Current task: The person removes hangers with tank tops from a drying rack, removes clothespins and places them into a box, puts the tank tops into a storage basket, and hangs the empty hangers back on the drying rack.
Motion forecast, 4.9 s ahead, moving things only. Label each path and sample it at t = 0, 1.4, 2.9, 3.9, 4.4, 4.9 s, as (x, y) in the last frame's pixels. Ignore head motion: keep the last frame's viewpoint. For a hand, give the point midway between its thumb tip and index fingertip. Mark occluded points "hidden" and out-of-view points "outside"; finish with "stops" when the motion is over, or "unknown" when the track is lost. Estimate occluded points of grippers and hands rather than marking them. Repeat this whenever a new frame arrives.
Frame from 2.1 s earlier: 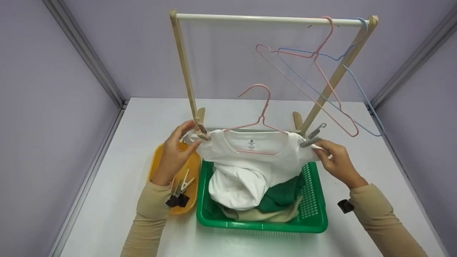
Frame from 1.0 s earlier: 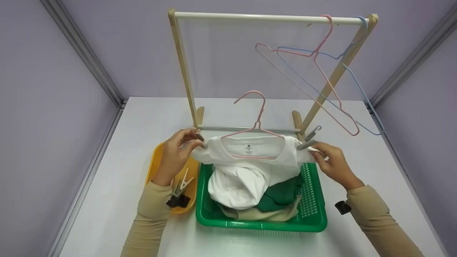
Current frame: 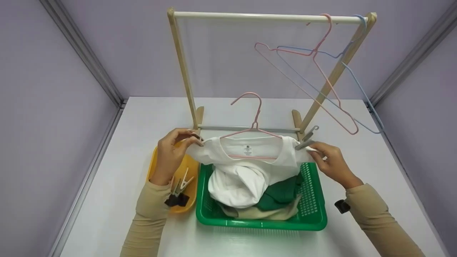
dusty pink clothespin: (196, 137) (180, 129) (177, 151) (178, 172) (179, 171) (178, 176)
left hand: (196, 135) (185, 128) (185, 152) (180, 168) (180, 163) (179, 159)

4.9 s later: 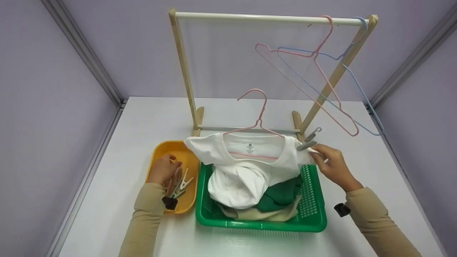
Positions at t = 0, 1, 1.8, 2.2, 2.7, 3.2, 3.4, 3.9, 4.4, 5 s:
white tank top: (247, 168) (248, 167) (247, 167) (248, 167) (248, 168) (253, 171) (252, 174) (240, 162) stops
left hand: (179, 159) (179, 142) (197, 138) (215, 140) (236, 148) (260, 154) (272, 156) (292, 153) (302, 145) (307, 140)

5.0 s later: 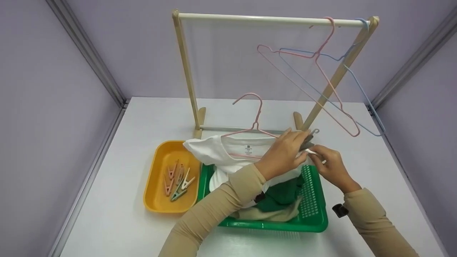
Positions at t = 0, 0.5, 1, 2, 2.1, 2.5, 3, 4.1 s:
gray clothespin: (308, 142) (311, 144) (311, 148) (310, 148) (309, 148) (308, 148) (303, 151) (295, 152)
left hand: (308, 141) (313, 147) (310, 149) (311, 147) (311, 147) (311, 148) (311, 151) (303, 153)

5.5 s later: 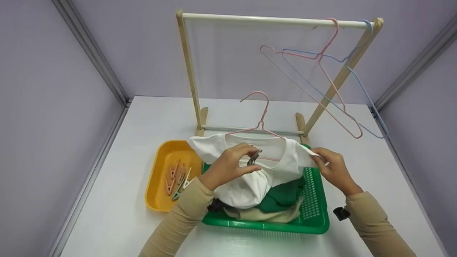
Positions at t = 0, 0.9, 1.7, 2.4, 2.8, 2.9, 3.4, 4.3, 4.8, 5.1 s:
gray clothespin: (253, 158) (230, 157) (202, 151) (189, 156) (184, 165) (184, 167) (183, 169) (184, 175) stops
left hand: (260, 160) (237, 158) (208, 153) (196, 156) (192, 163) (192, 164) (188, 166) (186, 158) (188, 144) (193, 142)

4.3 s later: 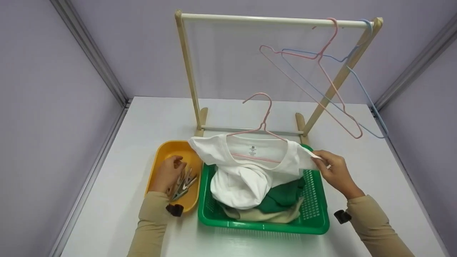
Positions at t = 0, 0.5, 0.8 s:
left hand: (186, 159) (188, 145) (193, 143)

